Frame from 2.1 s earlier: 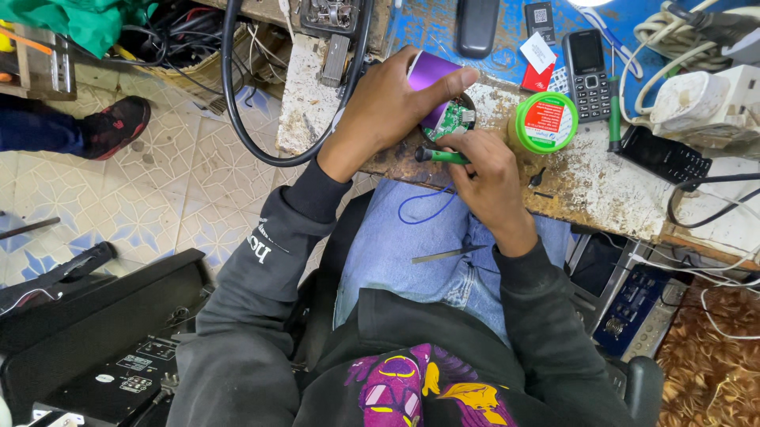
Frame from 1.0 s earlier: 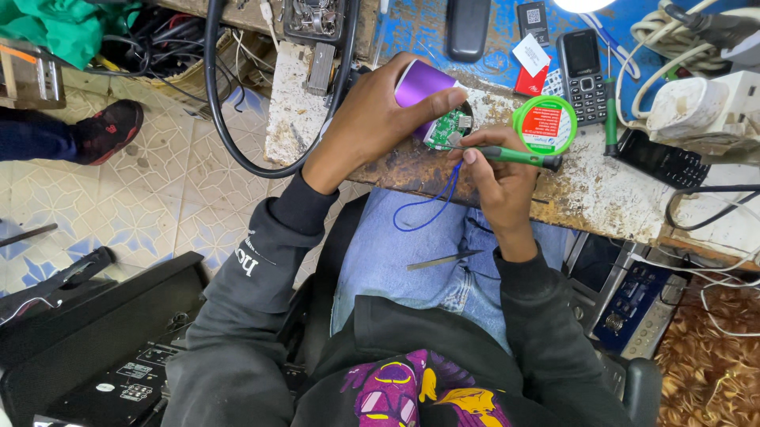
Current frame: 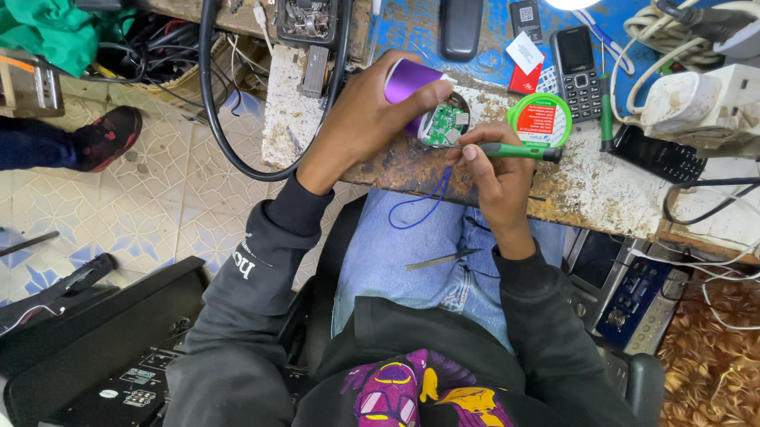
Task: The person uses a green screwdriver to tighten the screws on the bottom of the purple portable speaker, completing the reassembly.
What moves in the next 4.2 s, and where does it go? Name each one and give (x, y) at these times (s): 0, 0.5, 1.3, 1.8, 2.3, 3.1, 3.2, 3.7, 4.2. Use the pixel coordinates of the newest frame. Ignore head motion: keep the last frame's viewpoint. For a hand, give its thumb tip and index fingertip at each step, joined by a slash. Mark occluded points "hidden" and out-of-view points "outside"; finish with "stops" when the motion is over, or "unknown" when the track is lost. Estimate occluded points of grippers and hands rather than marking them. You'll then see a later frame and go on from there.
green screwdriver: (508, 149) (527, 153) (496, 106) (501, 105) (502, 107) (526, 117) (528, 117) (531, 121) (534, 122)
purple speaker body: (413, 88) (407, 91) (411, 95) (413, 99) (417, 105) (410, 109) (409, 110) (410, 114) (414, 113)
black speaker base with circuit board and blue strap: (444, 122) (457, 111) (463, 100) (464, 104) (467, 107) (473, 126) (474, 127) (475, 132) (476, 134)
left hand: (445, 87)/(427, 80) (420, 61)/(424, 60) (419, 56)/(412, 83) (412, 51)/(383, 86) (419, 59)/(388, 91) (417, 68)/(421, 68) (418, 67)/(419, 68) (421, 72)/(425, 81) (423, 76)/(419, 93)
right hand: (469, 143)/(465, 141) (502, 142)/(497, 126) (478, 121)/(482, 96) (486, 120)/(484, 121) (488, 124)/(484, 132) (507, 128)/(503, 140) (508, 129)/(505, 141) (511, 132)/(505, 141) (514, 133)/(506, 138)

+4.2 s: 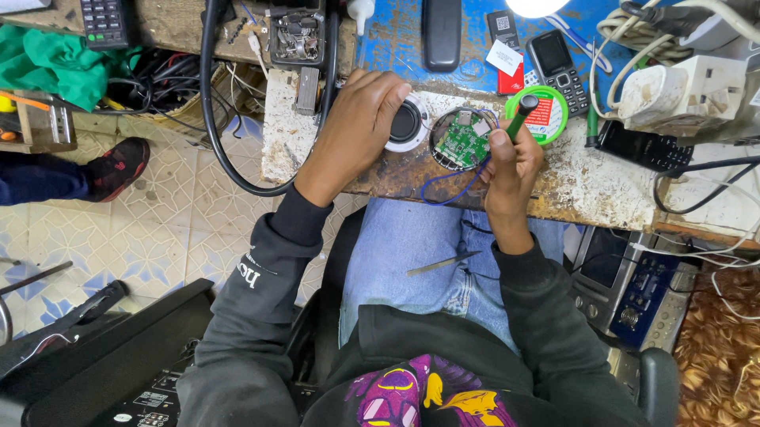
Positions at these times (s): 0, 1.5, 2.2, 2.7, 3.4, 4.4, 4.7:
green screwdriver: (517, 123) (432, 163) (511, 117) (520, 190) (488, 168) stops
purple speaker body: (401, 122) hidden hidden hidden hidden (388, 110) (388, 110)
black speaker base with circuit board and blue strap: (463, 139) (423, 120) (411, 131) (414, 132) (414, 126) (427, 131) (421, 130)
left hand: (407, 87)/(406, 103) (403, 155)/(391, 121) (377, 141)/(380, 120) (384, 139)/(387, 114) (402, 152)/(387, 121) (434, 168)/(422, 139) (428, 163)/(413, 133)
right hand: (498, 134)/(493, 140) (400, 179)/(413, 145) (487, 122)/(497, 105) (488, 186)/(499, 166) (474, 163)/(496, 150) (516, 166)/(490, 170) (509, 174)/(503, 160)

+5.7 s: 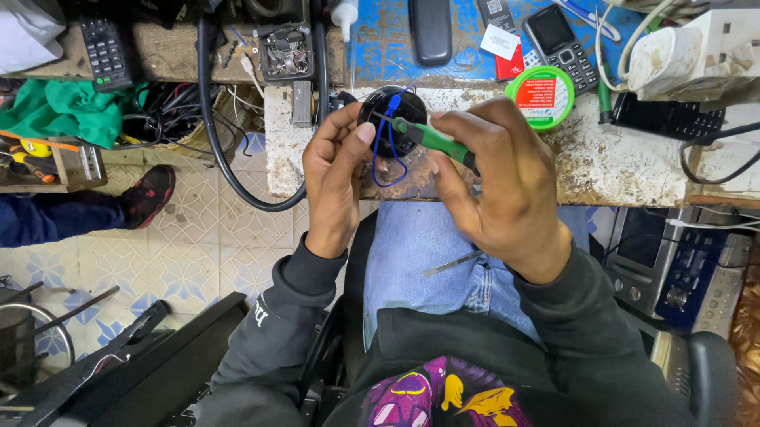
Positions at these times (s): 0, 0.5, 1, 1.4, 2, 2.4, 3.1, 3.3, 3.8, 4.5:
green screwdriver: (436, 141) (443, 142) (481, 150) (473, 153) (463, 151) (459, 153) stops
left hand: (368, 130)/(364, 108) (364, 126)/(364, 108) (359, 125)/(361, 107) (347, 123)/(348, 108) stops
right hand: (435, 151)/(445, 121) (449, 149)/(451, 126) (494, 155)/(504, 144) (485, 160)/(494, 151) (471, 151)/(478, 146) (457, 162)/(467, 151) (468, 162)/(467, 149) stops

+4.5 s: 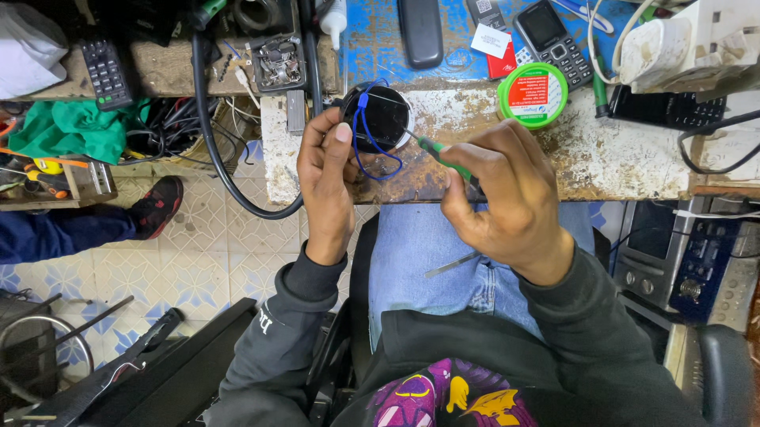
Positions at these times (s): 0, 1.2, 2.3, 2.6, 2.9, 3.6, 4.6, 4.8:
green screwdriver: (446, 157) (448, 187) (451, 144) (444, 135) (459, 142) (508, 163) (515, 198) (506, 191)
purple speaker body: hidden hidden (408, 123) (418, 114) (425, 98) (449, 120) stops
black speaker base with circuit board and blue strap: (375, 117) (385, 124) (393, 146) (398, 148) (407, 155) (416, 172) stops
left hand: (341, 131)/(342, 114) (341, 135)/(343, 104) (394, 169)/(347, 123) (405, 182)/(358, 132) (426, 180)/(376, 132) (438, 190)/(399, 141) stops
right hand: (454, 162)/(452, 155) (422, 142)/(412, 127) (420, 170)/(421, 100) (442, 150)/(421, 85) (456, 137)/(429, 81) (496, 146)/(475, 131) (512, 208)/(484, 188) (476, 186)/(484, 176)

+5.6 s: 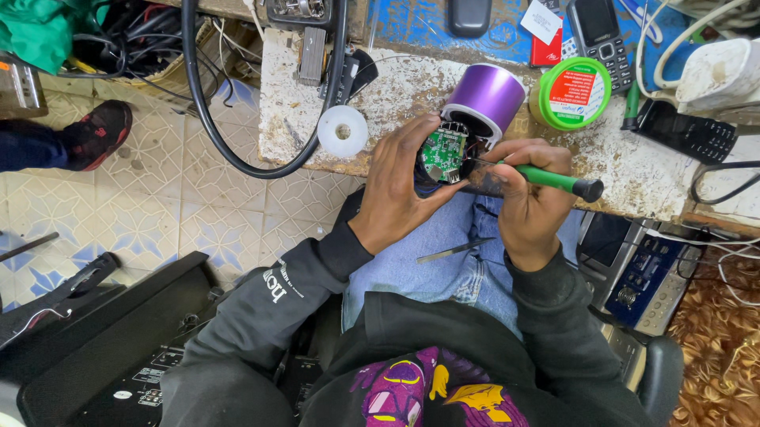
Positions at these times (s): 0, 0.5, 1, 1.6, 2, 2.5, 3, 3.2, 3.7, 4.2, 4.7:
green screwdriver: (537, 176) (539, 176) (535, 176) (534, 176) (532, 175) (536, 184) (510, 180) stops
right hand: (501, 166)/(512, 161) (506, 167)/(514, 162) (500, 165)/(512, 162) (497, 164)/(508, 161) (494, 164)/(504, 162) (492, 173)/(502, 162) (464, 163)/(475, 156) stops

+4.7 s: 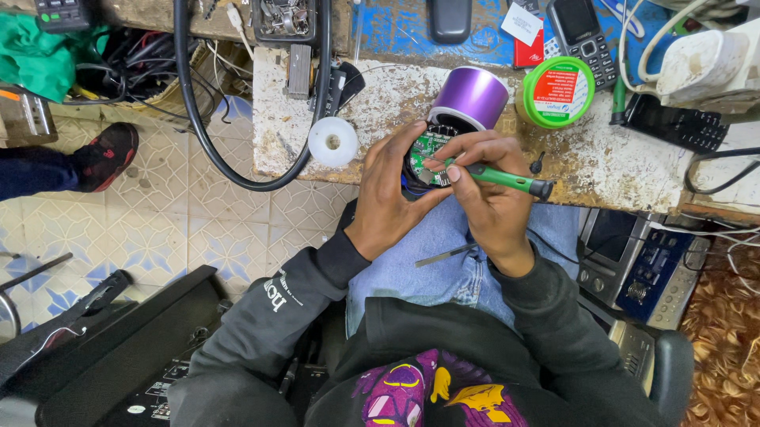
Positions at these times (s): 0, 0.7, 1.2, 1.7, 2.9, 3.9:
green screwdriver: (496, 178) (468, 175) (495, 158) (542, 161) (580, 162) (564, 180)
purple speaker body: (470, 100) (470, 100) (470, 100) (470, 100) (470, 100) (477, 76)
black speaker base with circuit board and blue strap: (430, 160) (429, 161) (434, 160) (438, 156) (434, 137) (463, 120)
left hand: (454, 188)/(421, 123) (449, 182)/(424, 126) (455, 187)/(429, 123) (460, 185)/(427, 118) (470, 149)/(430, 99) (462, 91)/(418, 125)
right hand: (452, 164)/(462, 158) (426, 160)/(437, 155) (440, 151)/(451, 143) (503, 152)/(497, 142) (565, 154)/(542, 141) (569, 187)/(555, 155)

